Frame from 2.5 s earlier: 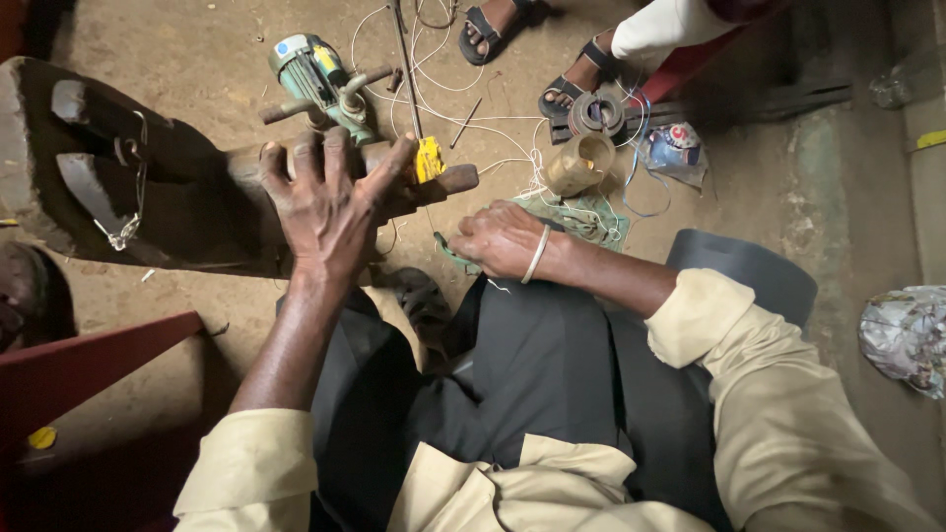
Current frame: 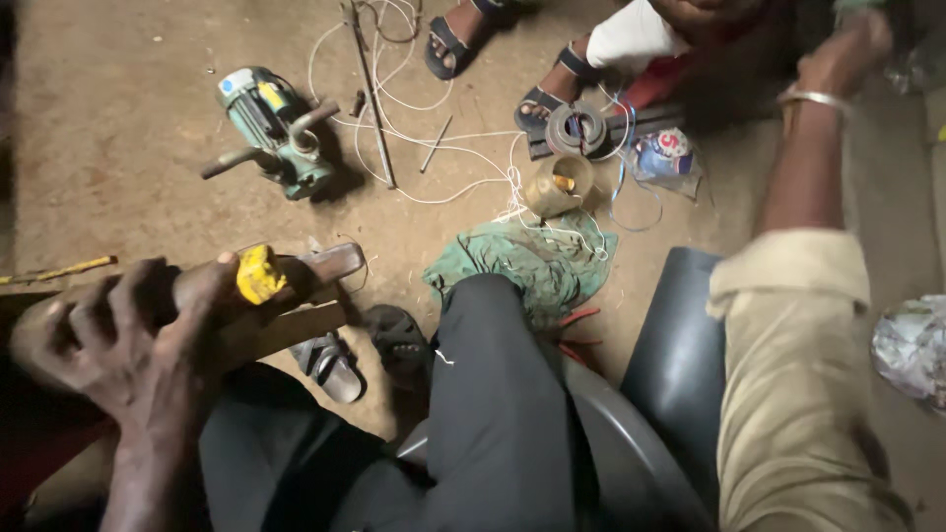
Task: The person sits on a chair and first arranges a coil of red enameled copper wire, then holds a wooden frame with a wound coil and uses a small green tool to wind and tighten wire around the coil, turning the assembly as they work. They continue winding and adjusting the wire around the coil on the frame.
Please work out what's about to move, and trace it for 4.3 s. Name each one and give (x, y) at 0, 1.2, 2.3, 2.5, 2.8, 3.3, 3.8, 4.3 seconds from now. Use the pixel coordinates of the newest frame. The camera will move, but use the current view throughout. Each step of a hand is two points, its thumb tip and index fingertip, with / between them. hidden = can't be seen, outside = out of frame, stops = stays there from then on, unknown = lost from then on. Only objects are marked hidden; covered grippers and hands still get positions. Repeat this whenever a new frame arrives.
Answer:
wooden winding frame with copper coil: (163, 332) (135, 300) (151, 292) (144, 298) (149, 298) (139, 296) (124, 297) (133, 298)
small green cloth wire guide: (854, 9) hidden (335, 136) (400, 298) (317, 136) (331, 258) (385, 335) (395, 325)
left hand: (193, 308)/(214, 271) (270, 250)/(288, 224) (277, 254)/(282, 218) (271, 248)/(267, 218) (273, 249)/(271, 219) (282, 258)/(248, 205) (242, 246)/(238, 202) (267, 254)/(263, 218)
right hand: outside (356, 248)/(337, 237) (361, 159)/(361, 155) (397, 293)/(391, 282) (350, 155)/(346, 149) (377, 271)/(357, 249) (407, 338)/(395, 328) (401, 342)/(399, 331)

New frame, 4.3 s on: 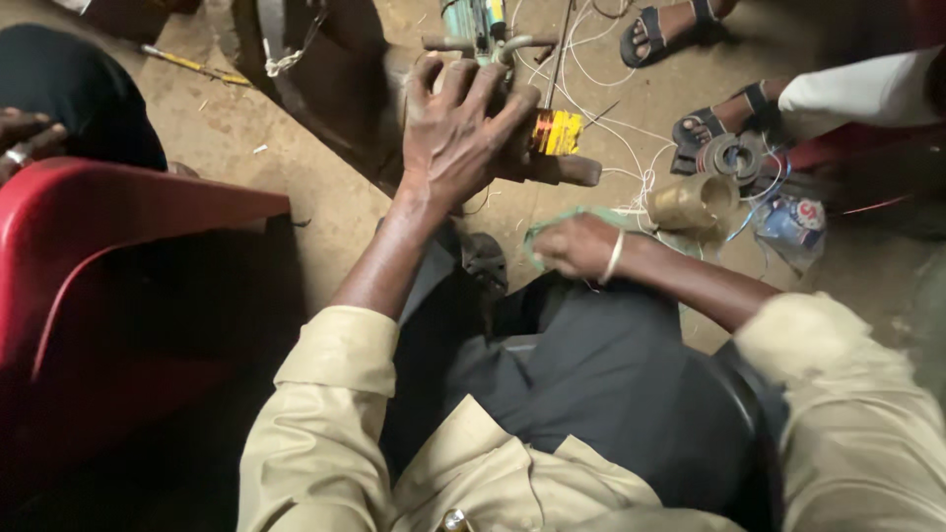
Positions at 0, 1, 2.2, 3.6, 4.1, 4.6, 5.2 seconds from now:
wooden winding frame with copper coil: (392, 103) (380, 92) (409, 101) (437, 108) (443, 99) (390, 83) (387, 79)
small green cloth wire guide: (534, 244) (544, 193) (560, 83) (560, 60) (571, 74) (515, 236) (513, 239)
left hand: (503, 120)/(528, 85) (488, 116)/(525, 80) (504, 127)/(518, 86) (514, 136)/(538, 91) (508, 116)/(544, 75) (493, 118)/(520, 72) (483, 145)/(522, 88)
right hand: (533, 260)/(532, 251) (548, 203)/(529, 181) (573, 94)/(570, 81) (572, 86)/(567, 74) (602, 97)/(596, 81) (536, 239)/(538, 228) (533, 247)/(545, 239)

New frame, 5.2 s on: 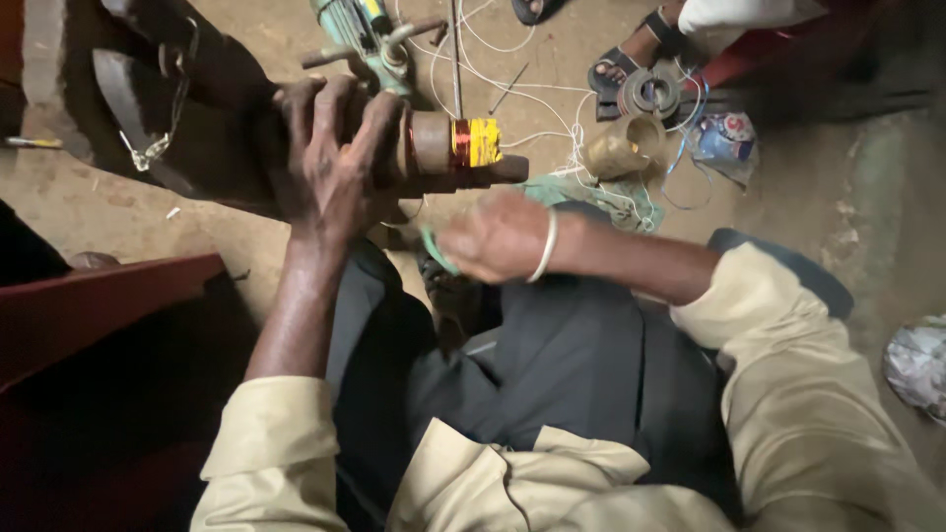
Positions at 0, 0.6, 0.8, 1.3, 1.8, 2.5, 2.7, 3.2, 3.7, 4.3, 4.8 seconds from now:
wooden winding frame with copper coil: (244, 130) (312, 135) (315, 142) (288, 140) (299, 140) (303, 143) (297, 142) (319, 137) (323, 141) (309, 140) (315, 138)
small green cloth wire guide: (436, 248) (467, 259) (447, 61) (440, 159) (452, 253) (444, 99) (449, 77) (461, 27) (459, 54) (454, 44) (449, 103)
left hand: (374, 166)/(388, 101) (399, 151)/(410, 93) (424, 153)/(420, 103) (377, 140)/(395, 92) (378, 138)/(405, 86) (402, 149)/(406, 98) (405, 155)/(403, 102) (410, 138)/(417, 98) (406, 135)/(418, 93) (404, 154)/(413, 100) (407, 147)/(415, 92)
right hand: (458, 250)/(468, 240) (481, 253)/(482, 243) (479, 100)/(472, 84) (481, 173)/(481, 166) (471, 245)/(462, 227) (473, 129)/(463, 113) (443, 122)/(428, 89) (474, 58)/(474, 42) (487, 90)/(483, 71) (483, 74)/(479, 60) (481, 136)/(473, 118)

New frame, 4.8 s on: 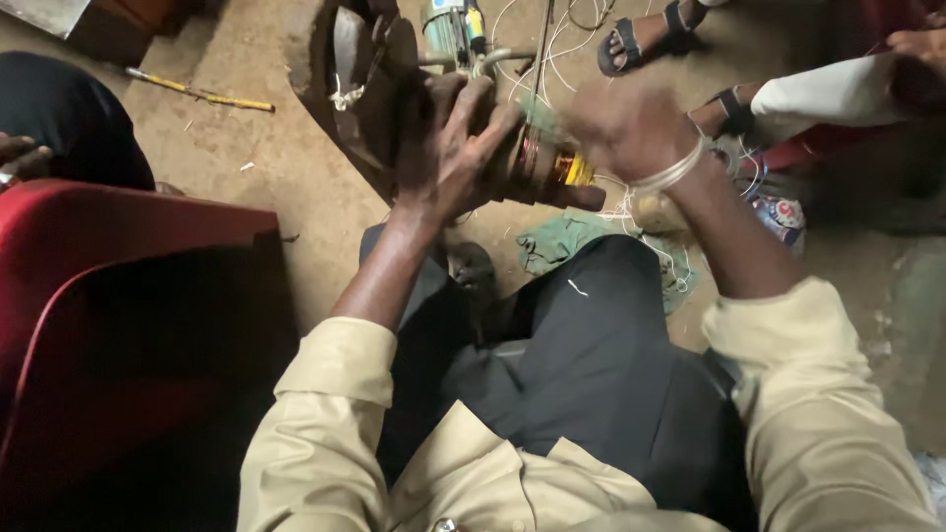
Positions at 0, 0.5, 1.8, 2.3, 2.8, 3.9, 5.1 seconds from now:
wooden winding frame with copper coil: (417, 121) (403, 118) (403, 117) (397, 115) (407, 120) stops
small green cloth wire guide: (541, 118) (511, 238) (542, 129) (506, 260) (513, 274) (519, 243) (526, 242)
left hand: (492, 148)/(516, 101) (487, 150)/(505, 96) (467, 138)/(501, 99) (464, 140)/(493, 90) (478, 146)/(503, 97) (480, 139)/(504, 98) (467, 132)/(503, 93)
right hand: (562, 153)/(558, 136) (526, 248)/(527, 234) (566, 166)/(570, 151) (520, 265)/(523, 254) (515, 275)/(517, 264) (516, 255)/(508, 237) (518, 237)/(518, 225)

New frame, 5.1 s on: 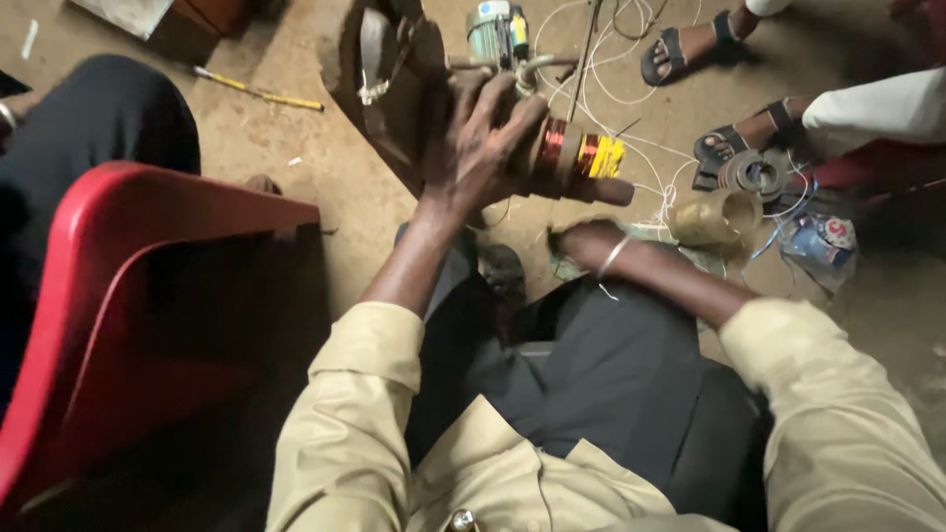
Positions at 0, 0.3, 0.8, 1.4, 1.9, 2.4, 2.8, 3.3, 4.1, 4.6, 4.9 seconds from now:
small green cloth wire guide: (554, 244) (587, 69) (549, 181) (573, 137) (548, 223) (534, 272) (560, 195) (597, 88) (551, 254) (569, 212) (566, 126)
left hand: (502, 132)/(540, 94) (511, 135)/(549, 96) (516, 148)/(546, 102) (515, 138)/(544, 98) (529, 159)/(542, 96) (526, 144)/(549, 94) (526, 152)/(552, 105) (533, 154)/(550, 110) (508, 133)/(542, 91) (525, 144)/(548, 101) (518, 131)/(550, 94)
right hand: (547, 238)/(548, 227) (613, 106)/(604, 92) (570, 211)/(569, 192) (585, 175)/(577, 145) (569, 238)/(570, 221) (545, 276)/(545, 262) (573, 191)/(583, 181) (606, 116)/(599, 101) (546, 254)/(545, 244) (563, 220)/(562, 208) (590, 157)/(594, 147)

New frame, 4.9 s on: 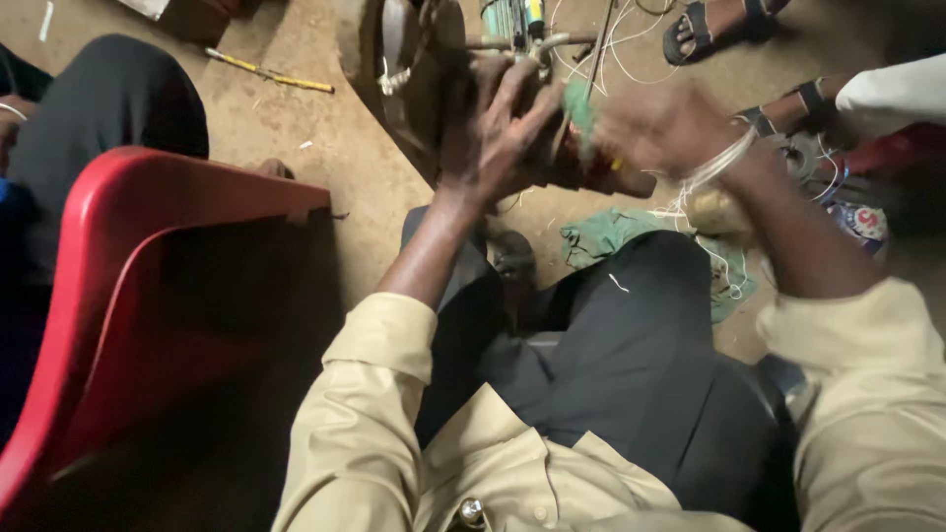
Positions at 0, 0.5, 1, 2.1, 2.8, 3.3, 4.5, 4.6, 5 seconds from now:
wooden winding frame with copper coil: (461, 106) (468, 98) (463, 107) (474, 106) (474, 107) (477, 109) (490, 119) (491, 124) (491, 106)
small green cloth wire guide: (579, 115) (551, 242) (566, 236) (535, 269) (533, 269) (540, 273) (618, 90) (628, 57) (551, 240)
left hand: (530, 120)/(563, 83) (517, 114)/(567, 74) (515, 116)/(564, 78) (547, 131)/(575, 86) (566, 143)/(579, 88) (563, 148)/(575, 93) (564, 166)/(584, 104) (564, 173)/(582, 109) (554, 145)/(581, 96)
right hand: (603, 148)/(608, 137) (570, 247)/(574, 237) (569, 245)/(562, 242) (536, 282)/(550, 276) (538, 282)/(550, 277) (557, 279)/(566, 272) (638, 116)/(635, 111) (633, 82)/(633, 78) (579, 246)/(558, 237)

